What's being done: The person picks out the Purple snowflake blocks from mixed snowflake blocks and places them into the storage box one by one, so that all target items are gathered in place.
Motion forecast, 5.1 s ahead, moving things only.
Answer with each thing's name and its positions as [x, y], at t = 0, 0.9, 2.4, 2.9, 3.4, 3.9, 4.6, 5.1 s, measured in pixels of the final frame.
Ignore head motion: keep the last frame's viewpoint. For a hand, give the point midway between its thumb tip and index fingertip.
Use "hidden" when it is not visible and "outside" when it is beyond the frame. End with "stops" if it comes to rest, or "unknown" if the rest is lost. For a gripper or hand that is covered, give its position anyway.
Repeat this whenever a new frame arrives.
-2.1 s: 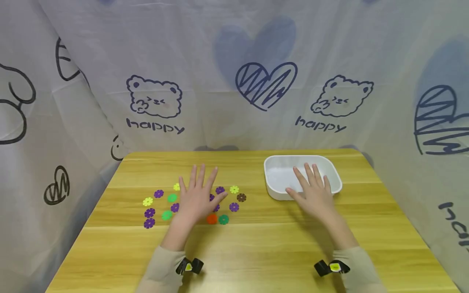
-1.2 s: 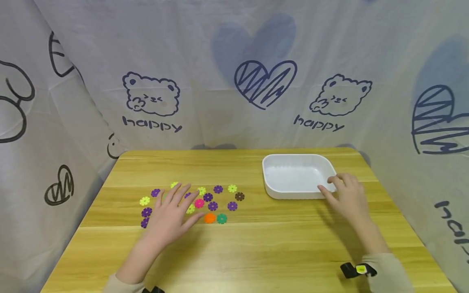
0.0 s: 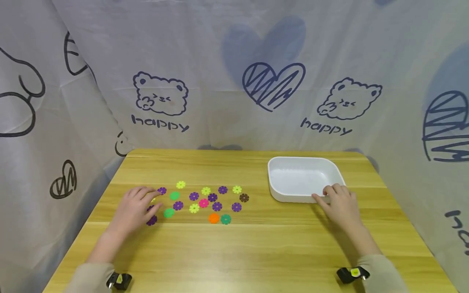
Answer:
purple snowflake block: [162, 191] [162, 191] [162, 192] [161, 191] [154, 187] [165, 181] [200, 170] [223, 166]
left hand: [163, 197] [164, 187] [164, 189] [163, 187] [156, 182] [165, 177] [200, 166] [222, 163]

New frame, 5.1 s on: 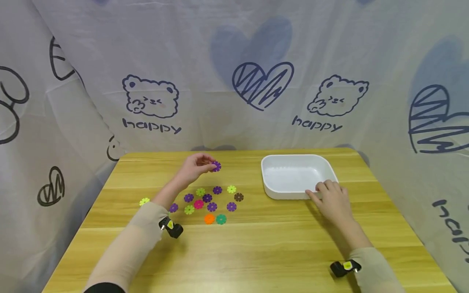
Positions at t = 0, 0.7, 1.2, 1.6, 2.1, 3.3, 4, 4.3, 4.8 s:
purple snowflake block: [216, 166] [254, 167] [270, 170] [277, 172] [279, 177] [274, 173] stops
left hand: [215, 163] [252, 163] [267, 167] [275, 170] [278, 172] [274, 164] [248, 172] [223, 174] [180, 184]

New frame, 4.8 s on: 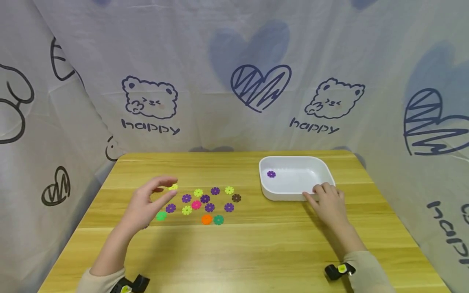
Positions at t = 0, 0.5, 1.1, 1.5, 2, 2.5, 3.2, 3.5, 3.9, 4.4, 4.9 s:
purple snowflake block: [144, 213] [144, 213] [144, 213] [144, 213] [144, 213] [144, 212] [145, 211] [143, 207] [150, 202] [161, 193] [175, 189]
left hand: [178, 184] [143, 192] [140, 201] [146, 206] [149, 209] [149, 208] [148, 206] [146, 204] [152, 196] [164, 187] [177, 184]

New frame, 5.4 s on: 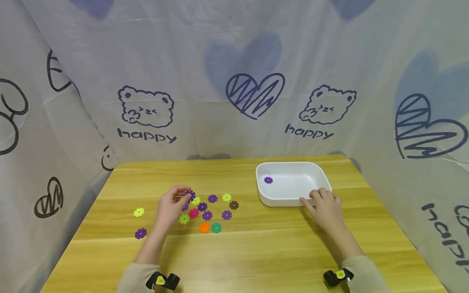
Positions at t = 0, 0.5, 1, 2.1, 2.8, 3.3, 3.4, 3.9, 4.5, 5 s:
purple snowflake block: [191, 195] [209, 195] [226, 190] [251, 180] [267, 176] [277, 174] [278, 173] [281, 173] [281, 177] [281, 179]
left hand: [192, 190] [210, 190] [225, 185] [249, 175] [265, 172] [274, 169] [275, 169] [277, 168] [275, 172] [274, 175]

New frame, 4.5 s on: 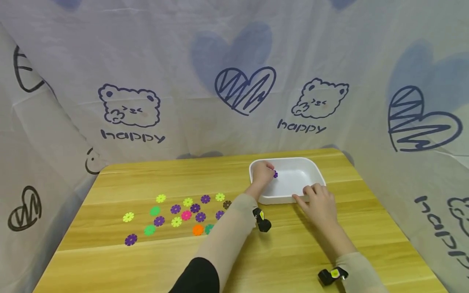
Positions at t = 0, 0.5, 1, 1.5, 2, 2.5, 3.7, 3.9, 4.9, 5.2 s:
left hand: [269, 170] [267, 172] [272, 166] [271, 164] [254, 177] [232, 192] [148, 215] [139, 217] [135, 230] [136, 230]

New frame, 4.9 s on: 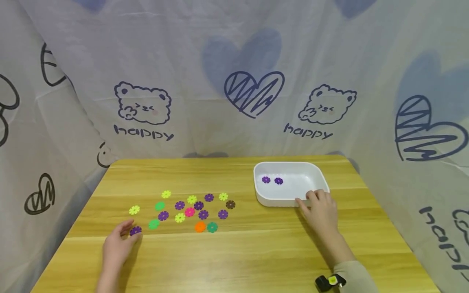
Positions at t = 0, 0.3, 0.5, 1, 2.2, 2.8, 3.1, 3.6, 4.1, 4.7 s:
purple snowflake block: [136, 231] [136, 231] [136, 232] [137, 232] [167, 213] [193, 194] [207, 188] [228, 179] [248, 176] [269, 177]
left hand: [140, 223] [141, 223] [141, 223] [142, 222] [168, 206] [193, 189] [207, 183] [227, 175] [246, 172] [266, 172]

